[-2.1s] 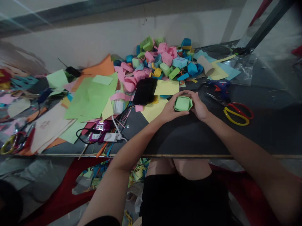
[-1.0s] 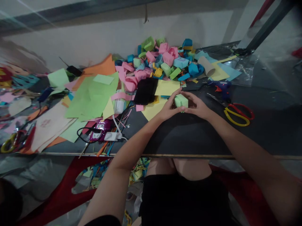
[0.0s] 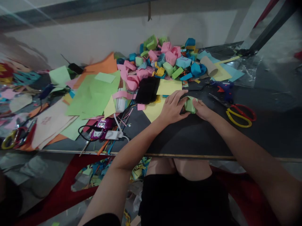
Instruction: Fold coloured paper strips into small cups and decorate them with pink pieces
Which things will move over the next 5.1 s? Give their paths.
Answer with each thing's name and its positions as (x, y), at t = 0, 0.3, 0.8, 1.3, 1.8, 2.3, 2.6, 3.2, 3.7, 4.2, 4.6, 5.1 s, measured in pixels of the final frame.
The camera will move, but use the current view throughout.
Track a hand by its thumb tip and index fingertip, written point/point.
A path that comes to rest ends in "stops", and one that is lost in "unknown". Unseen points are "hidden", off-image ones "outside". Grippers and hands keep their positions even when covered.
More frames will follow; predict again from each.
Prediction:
larger green paper cup: (190, 105) (190, 105) (194, 101) (195, 102) (184, 107) (184, 114) (184, 114) (184, 115) (183, 115) (184, 114) (184, 110) (182, 100)
small pale green paper cup: (186, 99) (186, 99) (187, 99) (149, 89) (128, 95) stops
left hand: (188, 111)/(188, 98) (188, 110)/(189, 100) (185, 106)/(182, 94) (190, 109)/(190, 94) (178, 100)/(179, 98) (180, 107)/(181, 108) (177, 108)/(178, 110) (176, 109)/(177, 112) (177, 108)/(178, 112) (177, 107)/(179, 109) (181, 101)/(179, 87) (180, 107)/(180, 91)
right hand: (192, 98)/(183, 104) (193, 100)/(182, 103) (200, 91)/(186, 97) (204, 87)/(180, 99) (185, 99)/(182, 100) (185, 107)/(181, 107) (185, 109)/(181, 109) (186, 109)/(182, 110) (184, 110)/(180, 108) (186, 106)/(180, 106) (188, 98)/(188, 94) (191, 96)/(188, 94)

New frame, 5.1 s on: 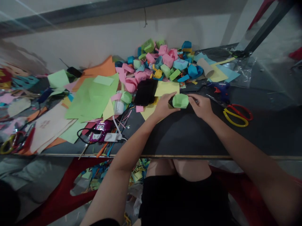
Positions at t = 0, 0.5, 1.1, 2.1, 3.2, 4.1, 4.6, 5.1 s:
larger green paper cup: (180, 101) (176, 97) (172, 93) (180, 103) stops
small pale green paper cup: (126, 97) (126, 97) (126, 97) (126, 97) (171, 105) stops
left hand: (178, 108)/(177, 92) (177, 101)/(172, 90) (177, 101)/(167, 87) (151, 85)/(142, 76) (176, 111)/(176, 100) (135, 87)/(134, 87) (132, 73)/(121, 66) unknown
right hand: (189, 97)/(186, 95) (189, 96)/(186, 95) (190, 97)/(185, 97) (194, 95)/(195, 81) (184, 102)/(182, 101) (187, 101)/(184, 100) (188, 101)/(185, 99) (189, 104)/(185, 103)

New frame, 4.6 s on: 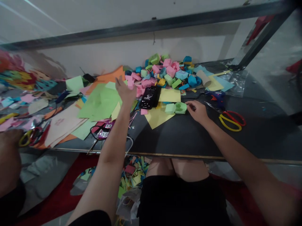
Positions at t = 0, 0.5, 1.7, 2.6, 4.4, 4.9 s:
pink paper sheet: hidden hidden hidden hidden (140, 69) (162, 87)
yellow paper rectangle: (170, 95) (170, 95) (180, 97) (174, 96) stops
right hand: (188, 106)/(185, 104) (188, 108)/(185, 107) (186, 111)/(182, 110) (187, 106)/(186, 104) (182, 110)/(182, 111) (171, 106)/(176, 89)

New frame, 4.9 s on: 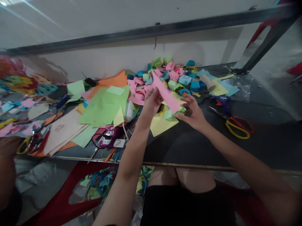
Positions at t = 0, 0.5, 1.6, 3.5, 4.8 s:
pink paper sheet: (166, 93) (157, 110) (148, 123) stops
pink paper rectangle: hidden hidden hidden (173, 64) (184, 111)
yellow paper rectangle: (178, 102) (178, 102) (170, 103) (181, 108) (179, 109)
blue paper piece: (164, 95) (164, 95) (164, 95) (162, 101) (158, 102)
left hand: (159, 87)/(160, 91) (162, 101)/(161, 102) (159, 116)/(159, 118) (181, 115)/(183, 111) (169, 108)/(171, 103)
right hand: (176, 114)/(181, 96) (181, 121)/(177, 119) (170, 101)/(168, 98) (172, 66)/(175, 67) (191, 107)/(189, 108)

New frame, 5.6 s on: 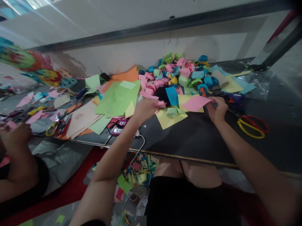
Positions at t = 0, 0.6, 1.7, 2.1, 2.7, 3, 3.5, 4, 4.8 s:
pink paper sheet: (159, 104) (173, 93) (180, 92) (183, 90) (180, 92) (180, 92) (180, 92) (180, 92) hidden
pink paper rectangle: (196, 103) (197, 101) (197, 102) (196, 100) (198, 112) (196, 114) (195, 109) (188, 105) (176, 99)
red and yellow handled scissors: (246, 124) (246, 124) (246, 124) (246, 124) (246, 124) (246, 124) (242, 119) (246, 126) (210, 111)
left hand: (159, 106)/(161, 106) (171, 108)/(177, 92) (175, 99)/(181, 96) (176, 93)/(179, 91) (203, 109)/(197, 113) (200, 108)/(196, 112) (192, 106)/(191, 109) unknown
right hand: (207, 100)/(206, 100) (208, 100)/(206, 100) (207, 101)/(206, 100) (207, 100)/(205, 100) (208, 102)/(203, 99) (204, 107)/(198, 102) (241, 127)/(251, 120) (254, 136)/(257, 133) (214, 108)/(206, 120)

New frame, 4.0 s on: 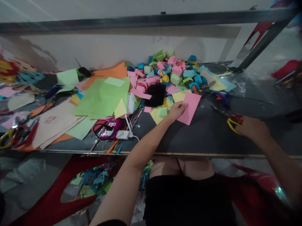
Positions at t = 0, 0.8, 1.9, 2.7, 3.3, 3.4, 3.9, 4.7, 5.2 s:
pink paper rectangle: (181, 103) (170, 96) (173, 99) (172, 99) (172, 99) (171, 100) (173, 99) (173, 99) (178, 104)
red and yellow handled scissors: (231, 119) (206, 106) (204, 109) stops
right hand: (237, 128)/(240, 125) (208, 103)/(200, 115) (205, 107)/(204, 120) (204, 107)/(203, 120) (202, 105)/(202, 120) stops

